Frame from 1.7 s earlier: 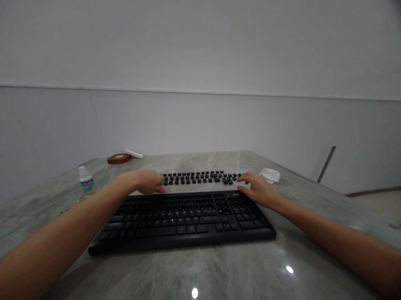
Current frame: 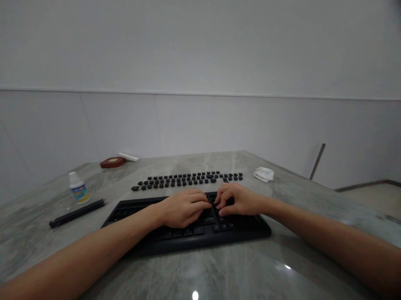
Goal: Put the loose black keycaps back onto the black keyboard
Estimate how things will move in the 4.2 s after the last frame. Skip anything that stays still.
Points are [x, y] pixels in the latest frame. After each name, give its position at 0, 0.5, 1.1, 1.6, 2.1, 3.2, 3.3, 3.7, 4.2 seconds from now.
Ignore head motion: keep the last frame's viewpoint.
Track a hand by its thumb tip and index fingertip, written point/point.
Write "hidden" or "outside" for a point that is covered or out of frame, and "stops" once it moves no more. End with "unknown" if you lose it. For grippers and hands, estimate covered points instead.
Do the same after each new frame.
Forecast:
right hand: [219, 217]/[221, 215] [223, 215]/[225, 215] [224, 216]/[222, 215] [225, 211]/[214, 201] [222, 215]/[214, 207] [225, 213]/[216, 207] [225, 213]/[216, 207] [222, 213]/[221, 213] [220, 215]/[223, 216]

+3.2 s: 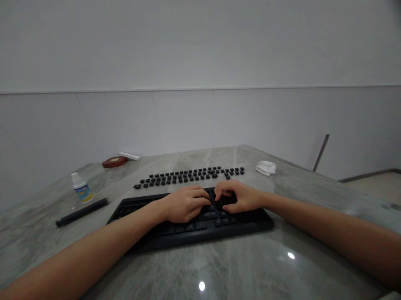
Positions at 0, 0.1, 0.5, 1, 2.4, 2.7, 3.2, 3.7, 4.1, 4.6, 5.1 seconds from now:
left hand: [202, 206]/[212, 208] [202, 206]/[212, 208] [202, 206]/[213, 207] [202, 207]/[213, 208] [202, 206]/[213, 208] [202, 207]/[213, 208] [202, 207]/[213, 207] [202, 206]/[213, 208] [203, 207]/[213, 208] [204, 207]/[216, 204] [212, 219]/[223, 209]
right hand: [227, 208]/[218, 202] [227, 208]/[218, 202] [224, 208]/[222, 207] [222, 210]/[225, 211] [223, 210]/[224, 212] [224, 206]/[224, 208] [224, 208]/[224, 208] [223, 208]/[223, 208] [223, 208]/[223, 208] [224, 208]/[224, 211] [236, 211]/[228, 215]

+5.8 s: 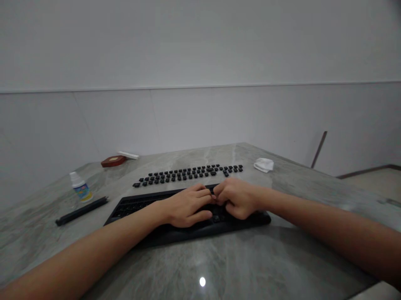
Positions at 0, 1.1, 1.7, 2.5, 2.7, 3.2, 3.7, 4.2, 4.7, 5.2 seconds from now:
black keycap: [226, 174] [227, 174] [227, 175] [227, 178] [227, 178] [222, 201] stops
left hand: [212, 215]/[216, 209] [209, 212]/[221, 206] [209, 212]/[220, 206] [208, 212]/[220, 205] [208, 212]/[221, 205] [208, 212]/[221, 205] [208, 212]/[221, 206] [208, 211]/[221, 206] [208, 212]/[222, 206] [208, 215]/[225, 209]
right hand: [230, 207]/[226, 213] [229, 175]/[224, 172] [227, 176]/[226, 180] [229, 179]/[226, 178] [228, 179]/[225, 179] [224, 202]/[226, 204] [228, 203]/[229, 208] [230, 203]/[232, 206] [232, 206]/[233, 212] [233, 208]/[235, 213]

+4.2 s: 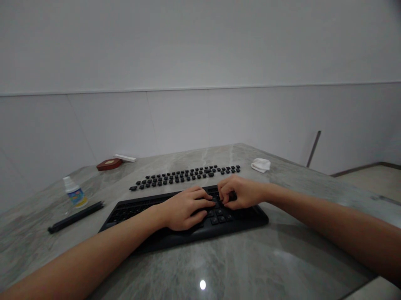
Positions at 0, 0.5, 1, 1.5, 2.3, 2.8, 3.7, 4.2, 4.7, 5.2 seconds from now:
right hand: [228, 205]/[230, 208] [230, 207]/[231, 213] [231, 210]/[233, 214] [230, 216]/[231, 216] [231, 224]/[228, 221] [225, 204]/[222, 205] [234, 212]/[236, 218] [218, 203]/[235, 201] [218, 206]/[235, 202] [219, 205]/[231, 201]

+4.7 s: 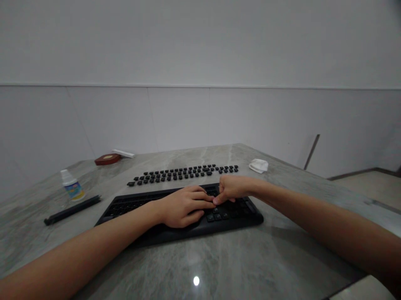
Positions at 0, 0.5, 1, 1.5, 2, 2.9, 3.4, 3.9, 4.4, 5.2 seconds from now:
right hand: [214, 204]/[232, 200] [216, 202]/[228, 199] [222, 203]/[216, 201] [220, 206]/[219, 204] [220, 204]/[221, 206] [221, 207]/[230, 211] [220, 187]/[222, 193] [226, 173]/[218, 169] [231, 171]/[220, 166] [228, 174]/[221, 172]

